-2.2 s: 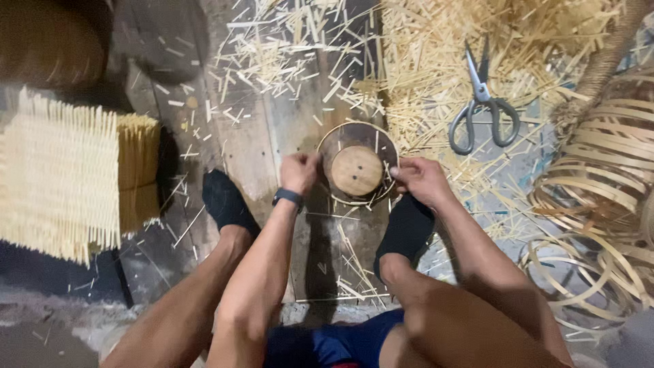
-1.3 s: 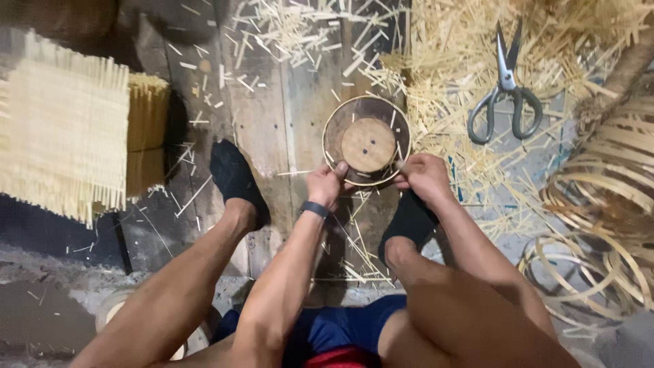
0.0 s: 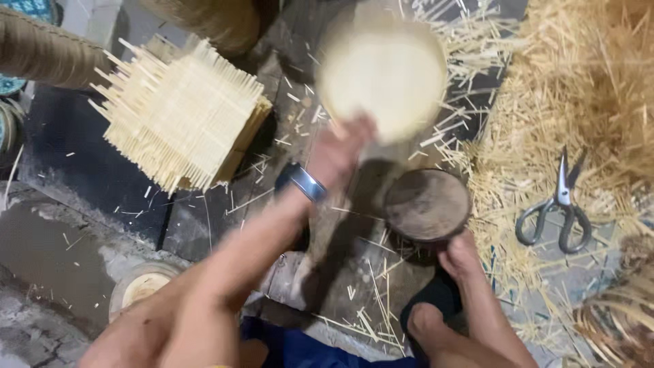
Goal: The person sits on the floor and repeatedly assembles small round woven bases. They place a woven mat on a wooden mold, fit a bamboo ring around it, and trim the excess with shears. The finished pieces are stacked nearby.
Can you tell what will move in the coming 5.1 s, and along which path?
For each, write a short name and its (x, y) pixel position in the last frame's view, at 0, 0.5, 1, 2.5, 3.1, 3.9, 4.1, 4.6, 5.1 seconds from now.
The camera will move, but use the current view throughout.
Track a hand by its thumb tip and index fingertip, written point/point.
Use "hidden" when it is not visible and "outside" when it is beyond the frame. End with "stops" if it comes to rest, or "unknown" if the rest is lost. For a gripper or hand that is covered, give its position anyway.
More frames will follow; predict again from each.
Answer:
woven bamboo mat: (182, 114) (182, 114) (182, 114) (417, 185) (429, 186) stops
bamboo ring: hidden hidden hidden hidden outside (646, 263) outside (517, 221) (493, 301)
left hand: (341, 133)/(356, 114) outside outside (368, 183)/(364, 174) (358, 149)/(340, 134) (545, 250)/(554, 236) (596, 296)/(604, 282) (468, 173)/(484, 181) (484, 180)/(490, 225)
right hand: (445, 220)/(438, 211) (449, 251)/(440, 245) (473, 231)/(445, 228) (450, 196)/(456, 190) outside (635, 328)/outside (624, 312)/(625, 302) outside (483, 237)/(494, 230)

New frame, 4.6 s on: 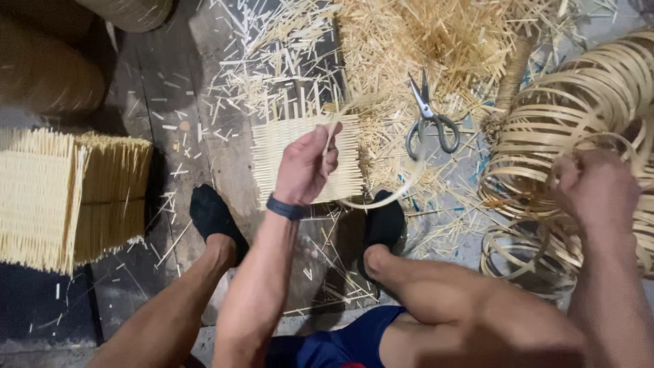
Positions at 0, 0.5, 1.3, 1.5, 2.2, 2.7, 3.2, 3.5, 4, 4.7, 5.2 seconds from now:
woven bamboo mat: (307, 158) (307, 158) (307, 158) (307, 158) (307, 158) (307, 158) (307, 158) (307, 158) (327, 158) (328, 157) (323, 169)
bamboo ring: (376, 153) (379, 224) (335, 155) (333, 166) (311, 162) (311, 163) (318, 165) (317, 163) (328, 167) (327, 167) (323, 171)
left hand: (322, 133)/(339, 134) (328, 131)/(354, 166) (279, 121)/(287, 134) (284, 119)/(284, 137) (270, 163)/(267, 155) (272, 163)/(266, 157) (278, 167)/(271, 162) (278, 166)/(273, 163) (310, 136)/(311, 130) (310, 130)/(310, 131) (313, 131)/(309, 137)
right hand: (559, 161)/(571, 155) (346, 177)/(350, 168) (384, 106)/(380, 135) (370, 116)/(386, 147) (346, 151)/(349, 147) (347, 154)/(352, 152) (351, 159)/(355, 155) (352, 157)/(356, 151) (309, 215)/(305, 168) (310, 194)/(311, 168) (333, 130)/(331, 134)

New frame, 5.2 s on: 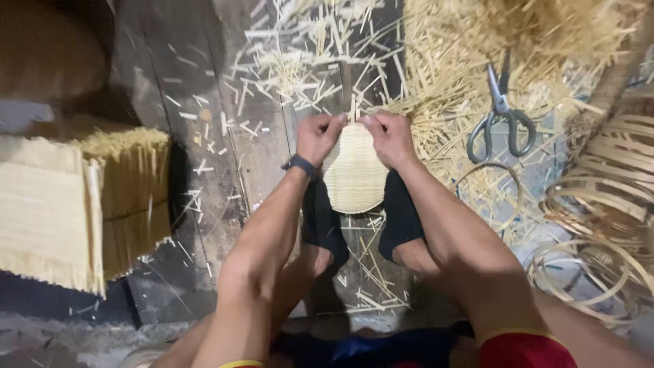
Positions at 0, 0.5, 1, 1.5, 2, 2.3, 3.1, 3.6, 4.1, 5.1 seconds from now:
round wooden mold: hidden (349, 95) (338, 161) (345, 167) (344, 161) (354, 159) (353, 154) (365, 159) (372, 164) (363, 170)
metal shears: (501, 110) (501, 110) (484, 109) (464, 198) (482, 80) (459, 166) (436, 154) (429, 163) (416, 142) (420, 137)
woven bamboo mat: (355, 167) (375, 102) (349, 167) (344, 170) (346, 160) (357, 160) (355, 156) (367, 161) (372, 166) (361, 170)
bamboo ring: (355, 167) (355, 99) (340, 163) (345, 169) (345, 162) (355, 161) (353, 156) (365, 160) (370, 165) (362, 170)
left hand: (344, 121)/(339, 127) (350, 145)/(354, 132) (339, 191)/(331, 172) (368, 179)/(341, 143) (368, 171)/(332, 140) (372, 168)/(350, 138) (375, 180)/(352, 133) (391, 180)/(375, 145) (383, 195)/(388, 154) (375, 202)/(361, 147)
right hand: (368, 120)/(365, 123) (541, 152)/(545, 151) (483, 140)/(500, 129) (489, 190)/(488, 189) (489, 115)/(494, 99) (446, 174)/(466, 175) (428, 173)/(449, 175) (430, 181)/(449, 163) (435, 154)/(446, 141) (433, 146)/(443, 134)

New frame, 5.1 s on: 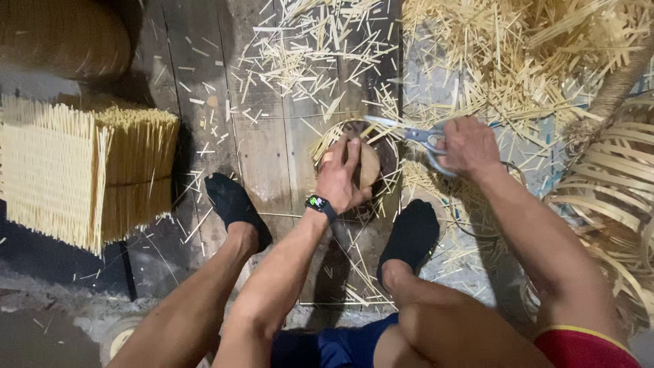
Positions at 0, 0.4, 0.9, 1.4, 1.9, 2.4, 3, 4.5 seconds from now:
metal shears: (419, 136) (417, 139) (418, 142) (411, 137) (403, 130) (418, 136) (481, 95) (481, 95)
left hand: (366, 196)/(356, 140) (374, 184)/(342, 141) (365, 192)/(359, 147) (370, 184)/(347, 136) (367, 187)/(353, 133) (364, 192)/(366, 137) (362, 127)/(359, 120) (337, 178)/(337, 172)
right hand: (431, 146)/(444, 134) (435, 146)/(447, 134) (425, 147)/(440, 129) (419, 147)/(437, 124) (430, 142)/(436, 126) (447, 143)/(439, 128) (404, 149)/(406, 144) (394, 170)/(409, 159)

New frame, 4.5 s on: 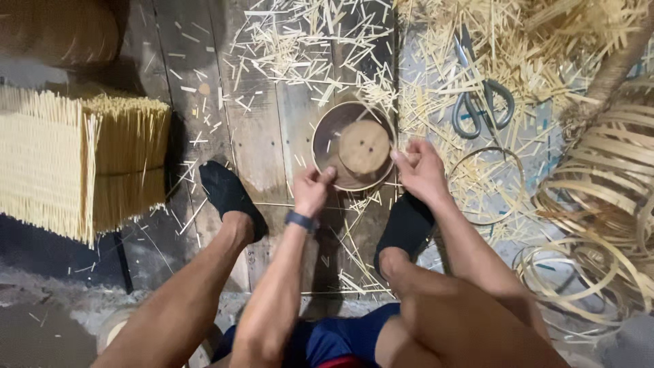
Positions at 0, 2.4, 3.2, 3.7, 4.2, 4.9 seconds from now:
round wooden mold: (359, 146) (377, 152) (345, 133) (345, 133) (345, 133) hidden
woven bamboo mat: (43, 164) (43, 164) (16, 145) (25, 148) (70, 64) (350, 141)
right hand: (391, 159)/(405, 149) (405, 151)/(402, 153) (398, 168)/(388, 173) (403, 173)/(392, 176) (408, 159)/(394, 162) (388, 150)/(391, 140)

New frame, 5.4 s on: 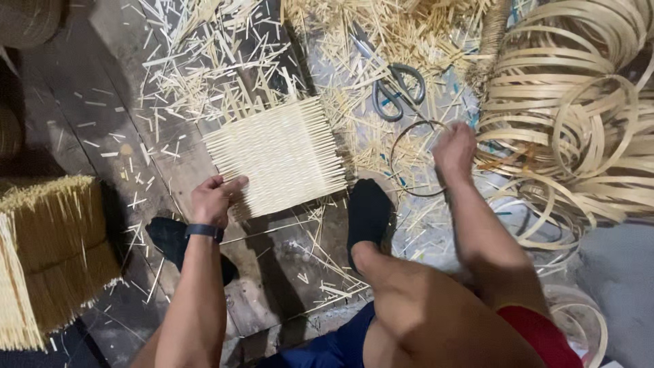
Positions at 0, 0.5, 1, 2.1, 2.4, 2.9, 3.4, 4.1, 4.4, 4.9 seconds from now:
bamboo ring: (424, 158) (443, 131) (405, 178) (273, 178) (282, 192) (279, 186) (273, 160) (281, 153) (280, 153) (286, 154)
left hand: (244, 178)/(235, 174) (321, 178)/(311, 158) (390, 179)/(402, 164) (216, 180)/(231, 180) (220, 161)/(225, 179) (205, 160)/(216, 184) (219, 166)/(217, 161) (243, 169)/(235, 166) (243, 168)/(236, 166) (243, 163)/(237, 164)
right hand: (448, 133)/(454, 124) (476, 124)/(481, 113) (407, 186)/(410, 162) (309, 141)/(303, 150) (295, 130)/(302, 156) (293, 130)/(312, 150) (311, 140)/(314, 134) (315, 134)/(318, 129) (317, 134)/(320, 128) (323, 135)/(326, 131)

